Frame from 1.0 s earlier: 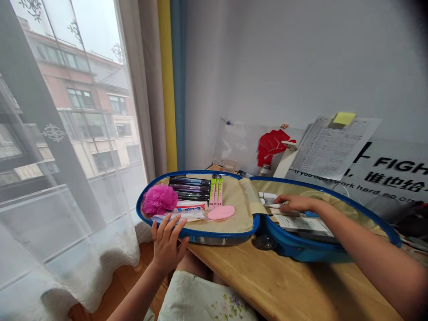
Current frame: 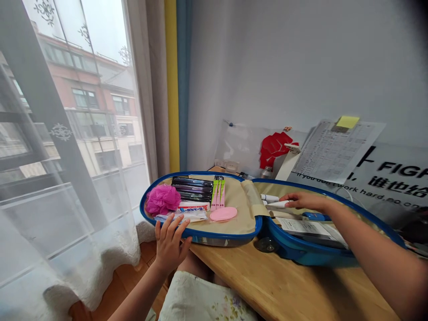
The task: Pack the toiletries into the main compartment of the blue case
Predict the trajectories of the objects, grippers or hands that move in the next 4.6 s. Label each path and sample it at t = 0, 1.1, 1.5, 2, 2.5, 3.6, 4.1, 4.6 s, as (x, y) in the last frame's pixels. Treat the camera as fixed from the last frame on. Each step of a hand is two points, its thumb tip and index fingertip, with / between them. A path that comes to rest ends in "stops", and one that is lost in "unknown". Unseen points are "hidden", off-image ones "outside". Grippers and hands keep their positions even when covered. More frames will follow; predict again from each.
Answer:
white tube: (280, 204) (187, 198) stops
beige tube: (286, 215) (286, 215) (284, 214) (281, 214) (280, 206) (184, 210) (185, 211) (189, 211)
right hand: (285, 204)/(280, 204) (193, 199)/(196, 199) (223, 184)/(224, 185) (283, 216)/(282, 215) (287, 207)/(285, 209) (188, 211)/(191, 206) (193, 205)/(196, 201) (266, 198)/(269, 197)

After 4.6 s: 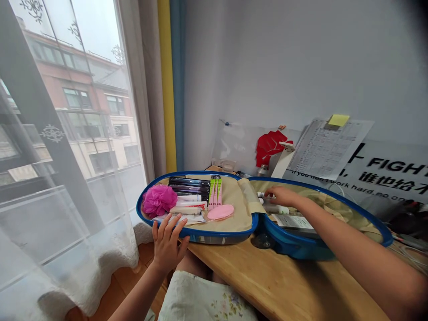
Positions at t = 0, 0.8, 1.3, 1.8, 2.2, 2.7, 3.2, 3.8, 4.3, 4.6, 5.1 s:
small white bottle: (265, 195) (267, 180) (192, 188) (185, 195) (186, 194) (188, 198) stops
small white bottle: hidden hidden hidden hidden hidden hidden (263, 195) (265, 183) (193, 182) (186, 188) (185, 190)
right hand: (262, 196)/(264, 195) (263, 186)/(266, 182) (192, 190)/(195, 185) (185, 194)/(187, 191) (187, 193)/(189, 190) (205, 182)/(207, 179) (261, 194)/(261, 191) (262, 184)/(264, 181) (195, 184)/(197, 179) (186, 189)/(187, 184) (187, 191)/(189, 187)

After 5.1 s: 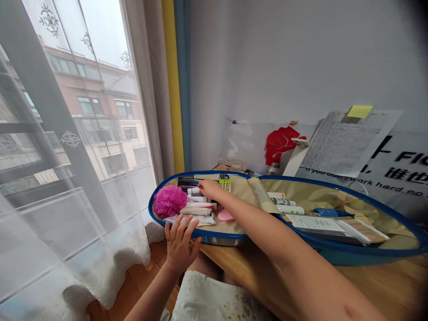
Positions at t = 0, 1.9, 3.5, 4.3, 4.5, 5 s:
small white and orange packet: (277, 195) (277, 191) (223, 209) stops
long white box: (314, 223) (314, 223) (314, 223) (313, 221) (291, 206) (241, 172)
right hand: (197, 191)/(198, 187) (277, 188)/(279, 187) (303, 205)/(295, 202) (337, 225)/(311, 215) unknown

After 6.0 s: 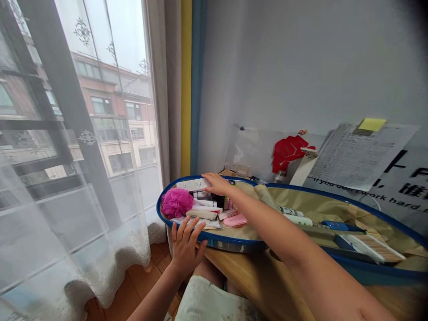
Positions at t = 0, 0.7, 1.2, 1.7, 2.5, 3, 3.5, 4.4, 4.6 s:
black hair clipper: (321, 238) (335, 246) (342, 234) (223, 213) (204, 220) stops
clear bottle with white label: (292, 211) (292, 211) (292, 211) (292, 211) (292, 211) (288, 209) (286, 210) (267, 190) (262, 184)
left hand: (202, 237)/(204, 222) (201, 236)/(204, 222) (201, 237)/(204, 221) (201, 236)/(200, 219) (206, 218)/(206, 207) (203, 220)/(205, 209) stops
right hand: (203, 185)/(202, 177) (338, 239)/(325, 227) (350, 239)/(324, 227) (223, 215)/(219, 204) (212, 218)/(207, 194) (284, 205)/(284, 203) (279, 205)/(280, 203) unknown

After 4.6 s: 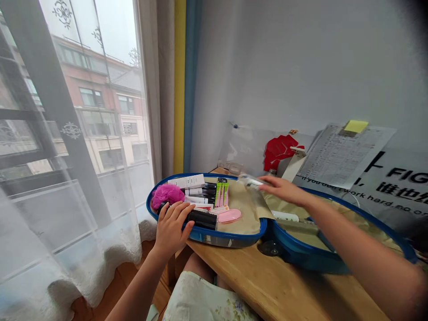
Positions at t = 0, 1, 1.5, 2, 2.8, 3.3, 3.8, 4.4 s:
clear bottle with white label: (252, 182) (199, 204) (200, 203) (214, 179) (205, 206) stops
white bottle with green print: (286, 217) (286, 217) (286, 217) (286, 217) (286, 217) (286, 217) (283, 214) (269, 176)
right hand: (260, 186)/(255, 182) (201, 211)/(200, 207) (203, 207)/(209, 210) (213, 172)/(214, 164) (195, 199)/(189, 196) (269, 201)/(271, 199) (278, 197)/(277, 196) (278, 180)/(271, 178)

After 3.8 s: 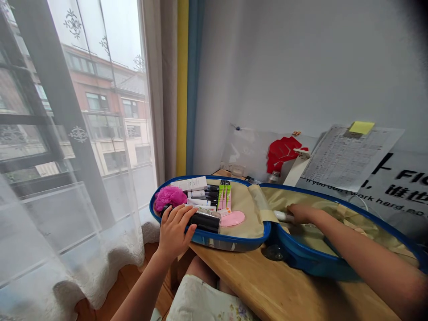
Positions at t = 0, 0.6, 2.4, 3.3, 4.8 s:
white bottle with green print: (286, 217) (272, 178) (201, 204) stops
blue tube: (327, 226) (327, 226) (327, 226) (323, 205) (197, 194)
right hand: (281, 200)/(281, 198) (281, 182)/(274, 180) (307, 201)/(308, 200) (318, 195)/(323, 197) (249, 175)/(250, 176)

